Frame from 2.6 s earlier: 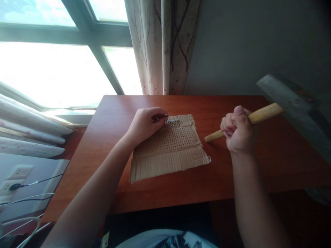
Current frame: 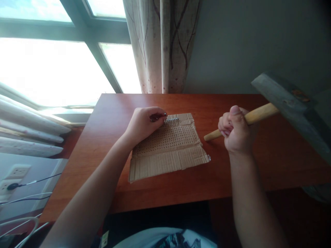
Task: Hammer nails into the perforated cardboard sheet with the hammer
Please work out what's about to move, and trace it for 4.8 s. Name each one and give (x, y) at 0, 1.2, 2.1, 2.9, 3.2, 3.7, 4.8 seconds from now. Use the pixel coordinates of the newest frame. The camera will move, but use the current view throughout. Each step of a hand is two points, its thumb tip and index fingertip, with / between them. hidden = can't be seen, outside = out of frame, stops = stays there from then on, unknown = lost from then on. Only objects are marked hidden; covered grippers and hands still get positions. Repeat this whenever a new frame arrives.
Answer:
wooden-handled hammer: (254, 116) (254, 116) (246, 114) (198, 103) (192, 115) stops
left hand: (165, 119)/(166, 119) (164, 119)/(166, 118) (163, 119)/(165, 119) (164, 119)/(167, 119) (164, 119)/(167, 120) (164, 120)/(167, 120) (163, 131)/(169, 128)
right hand: (234, 107)/(236, 128) (233, 107)/(235, 127) (226, 105)/(230, 127) (185, 109)/(204, 116) (183, 118)/(196, 125) (183, 117)/(197, 123) (183, 117)/(198, 123)

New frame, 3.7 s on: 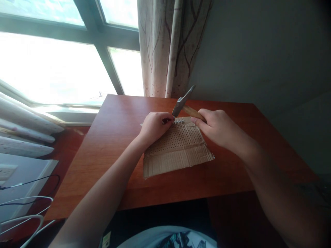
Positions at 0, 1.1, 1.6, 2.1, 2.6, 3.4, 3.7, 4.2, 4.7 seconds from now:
wooden-handled hammer: (200, 117) (199, 117) (196, 121) (195, 122) (196, 123) (220, 130) (225, 137) (217, 140) (209, 135)
left hand: (172, 122)/(174, 122) (171, 131)/(176, 129) (172, 132)/(176, 129) (172, 132)/(176, 129) (172, 132)/(175, 129) (171, 132)/(175, 128) (166, 126)/(170, 120) (152, 116)/(154, 111) (151, 116)/(154, 112)
right hand: (192, 119)/(204, 125) (192, 119)/(206, 125) (190, 124)/(201, 129) (189, 124)/(198, 129) (189, 125)/(198, 130) (211, 123)/(214, 122) (217, 127)/(218, 127) (209, 130)/(211, 128) (202, 125)/(205, 125)

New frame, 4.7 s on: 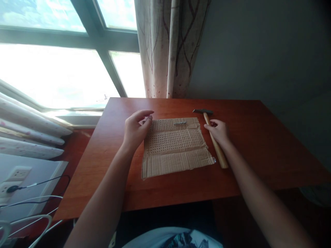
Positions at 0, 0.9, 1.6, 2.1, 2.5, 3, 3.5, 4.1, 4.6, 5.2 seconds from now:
perforated cardboard sheet: (176, 145) (176, 145) (176, 145) (174, 145) (187, 142) (234, 124) (235, 120) stops
left hand: (152, 117)/(154, 113) (152, 118)/(154, 114) (140, 121)/(136, 116) (153, 135)/(161, 136) (170, 137)/(174, 137) (224, 123)/(223, 122) (218, 116)/(216, 117) (176, 132)/(178, 132) (174, 136)/(177, 136) (173, 136)/(176, 136)
right hand: (205, 125)/(207, 124) (201, 124)/(205, 125) (208, 121)/(202, 125) (197, 132)/(190, 132) (209, 130)/(199, 131) unknown

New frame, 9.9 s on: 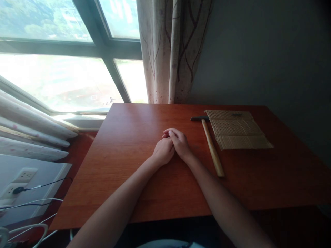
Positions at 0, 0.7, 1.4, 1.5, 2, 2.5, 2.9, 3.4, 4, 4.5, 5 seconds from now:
left hand: (173, 144)/(176, 146) (174, 145)/(176, 145) (174, 145)/(177, 145) (173, 145)/(176, 146) (174, 145)/(177, 146) (173, 146)/(176, 146) (170, 146)/(175, 144) (172, 145)/(174, 143) (171, 144)/(174, 142) (172, 145)/(175, 145) (171, 162)/(174, 165)
right hand: (169, 131)/(165, 135) (169, 133)/(164, 135) (169, 132)/(164, 135) (169, 132)/(164, 135) (169, 131)/(164, 136) (168, 132)/(163, 137) (165, 134)/(159, 140) (165, 135)/(159, 140) (165, 135)/(159, 140) (166, 135)/(160, 142) (185, 154)/(181, 153)

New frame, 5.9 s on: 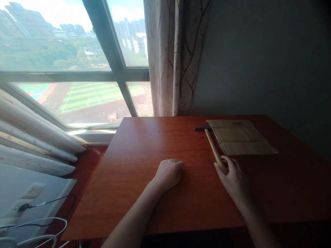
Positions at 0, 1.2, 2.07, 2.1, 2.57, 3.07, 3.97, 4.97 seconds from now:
wooden-handled hammer: (215, 150) (163, 160) (128, 175) (128, 175) (130, 179) stops
perforated cardboard sheet: (239, 136) (239, 136) (239, 136) (239, 136) (239, 136) (240, 135) (179, 149) (162, 139)
left hand: (177, 170)/(180, 175) (172, 162)/(174, 170) (156, 158)/(161, 162) (157, 158)/(162, 163) (170, 165)/(174, 170) (174, 171)/(178, 175) (142, 150)/(147, 147) (160, 147)/(162, 139)
right hand: (217, 164)/(221, 158) (175, 182)/(172, 176) (135, 193)/(134, 186) (135, 193)/(135, 187) (173, 186)/(168, 185) (249, 127)/(248, 128) (184, 134)/(184, 125) (171, 134)/(178, 126)

